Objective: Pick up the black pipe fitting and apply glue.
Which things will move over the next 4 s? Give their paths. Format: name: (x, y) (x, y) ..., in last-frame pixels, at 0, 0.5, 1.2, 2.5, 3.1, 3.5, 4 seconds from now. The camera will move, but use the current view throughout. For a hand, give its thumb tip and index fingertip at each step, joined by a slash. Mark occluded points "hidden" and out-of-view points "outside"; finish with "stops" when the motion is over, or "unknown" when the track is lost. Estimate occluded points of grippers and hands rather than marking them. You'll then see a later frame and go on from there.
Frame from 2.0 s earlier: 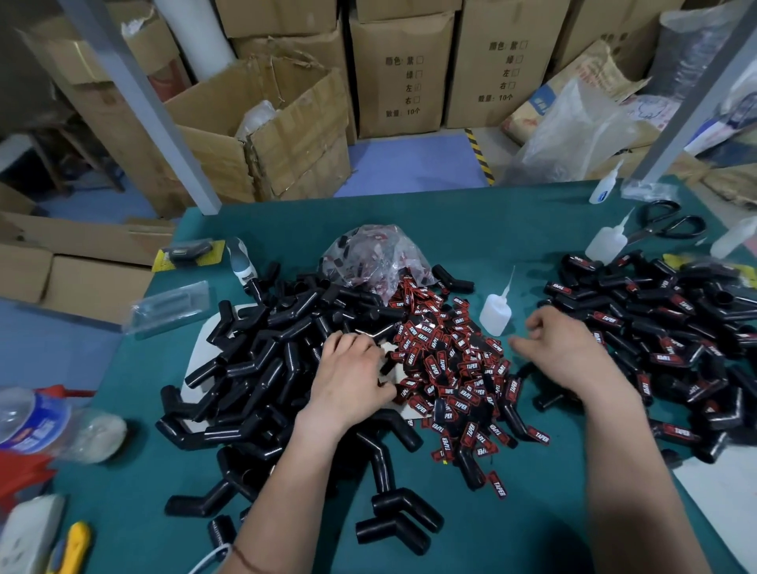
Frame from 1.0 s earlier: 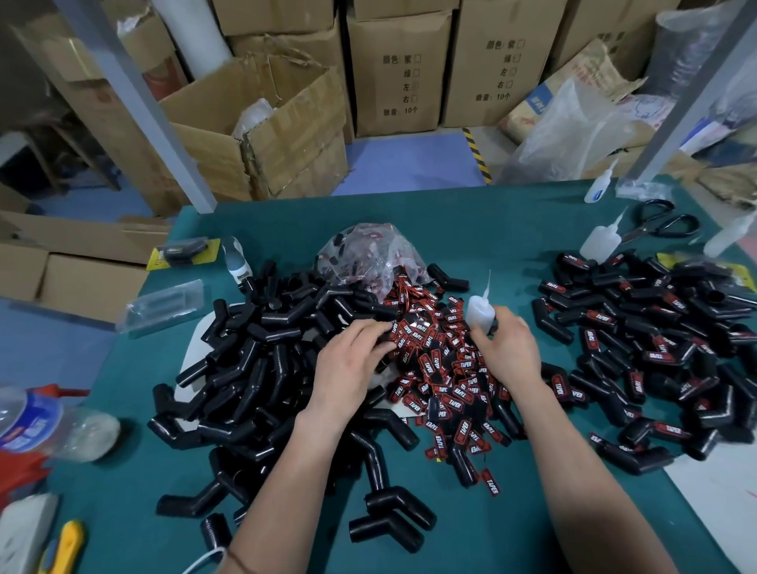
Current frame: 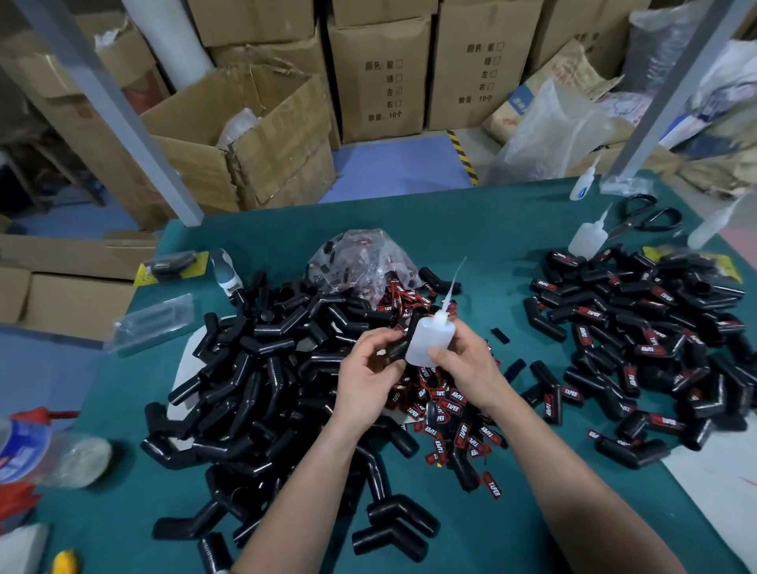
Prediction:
white glue bottle with thin nozzle: (431, 340) (443, 327) (486, 293) (486, 312) stops
black angled pipe fitting: (399, 342) (402, 336) (364, 324) (388, 340) stops
left hand: (403, 363)/(403, 334) (394, 347)/(396, 325) (366, 333)/(355, 311) (389, 348)/(390, 324) stops
right hand: (427, 349)/(420, 328) (438, 338)/(434, 316) (481, 304)/(488, 286) (492, 306)/(497, 304) stops

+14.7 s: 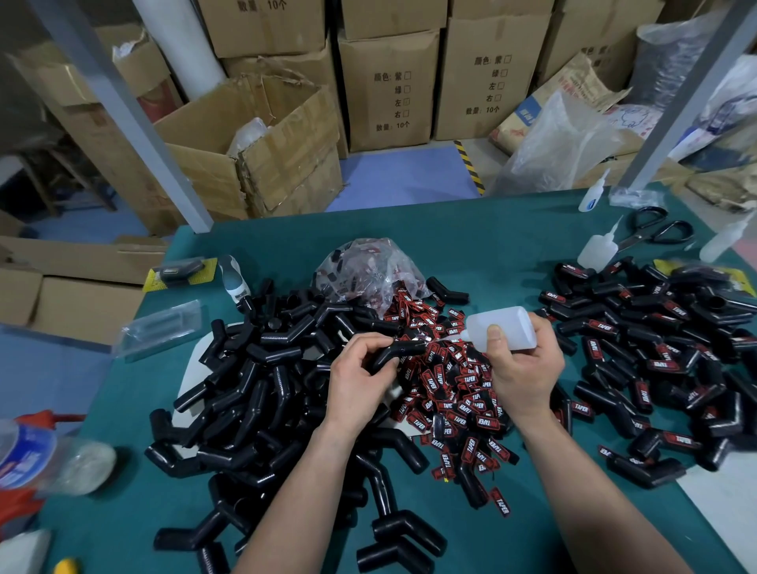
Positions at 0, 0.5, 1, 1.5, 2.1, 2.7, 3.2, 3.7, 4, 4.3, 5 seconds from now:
right hand: (497, 328)/(508, 320) (497, 326)/(508, 320) (487, 329)/(493, 324) stops

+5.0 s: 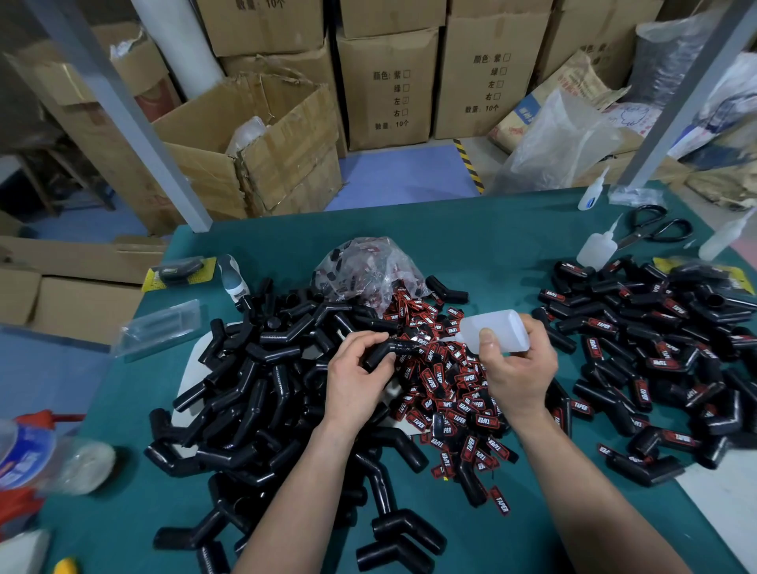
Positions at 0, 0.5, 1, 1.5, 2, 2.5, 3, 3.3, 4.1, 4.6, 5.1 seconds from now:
white glue bottle with thin nozzle: (492, 333) (491, 333) (491, 333) (489, 333) (495, 330) (508, 325) (477, 319) (479, 327) (492, 342) (485, 344) (484, 344)
right hand: (486, 329)/(497, 320) (484, 328)/(493, 323) (484, 329)/(494, 323) (484, 329)/(494, 325) (491, 328)/(500, 319) (508, 320)/(517, 318) (476, 318)/(485, 301) (472, 322)/(487, 287) (485, 336)/(495, 331) (475, 338)/(487, 332) (475, 337)/(485, 331)

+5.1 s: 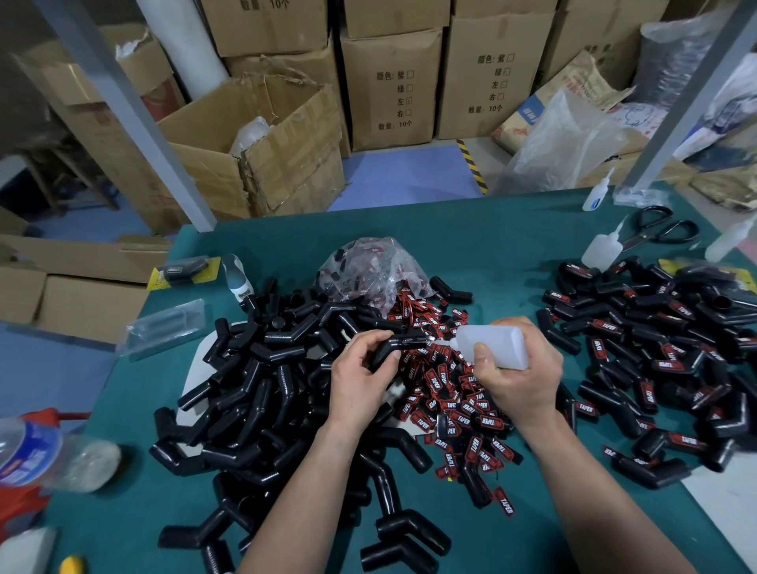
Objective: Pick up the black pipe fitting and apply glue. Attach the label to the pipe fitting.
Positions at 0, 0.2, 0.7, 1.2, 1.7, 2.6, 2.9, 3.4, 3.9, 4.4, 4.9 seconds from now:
white glue bottle with thin nozzle: (490, 346) (494, 345) (489, 347) (493, 320) stops
small red and black label: hidden hidden hidden hidden hidden hidden (428, 360) (428, 354) (423, 346) (413, 359) (412, 357)
left hand: (397, 351)/(394, 327) (397, 351)/(393, 327) (396, 352)/(394, 330) (389, 349)/(385, 328) (391, 349)/(385, 329) (390, 348)/(384, 329) (389, 345)/(378, 327) (397, 346)/(385, 322) (381, 341)/(381, 328) (395, 348)/(383, 329) (397, 354)/(386, 330)
right hand: (481, 338)/(490, 332) (483, 338)/(493, 331) (480, 341)/(491, 330) (479, 327)/(488, 309) (485, 338)/(505, 331) (431, 376)/(430, 368) (434, 363)/(433, 356) (438, 354)/(432, 354) (434, 354)/(428, 349) (419, 361)/(420, 357) (419, 363)/(424, 354)

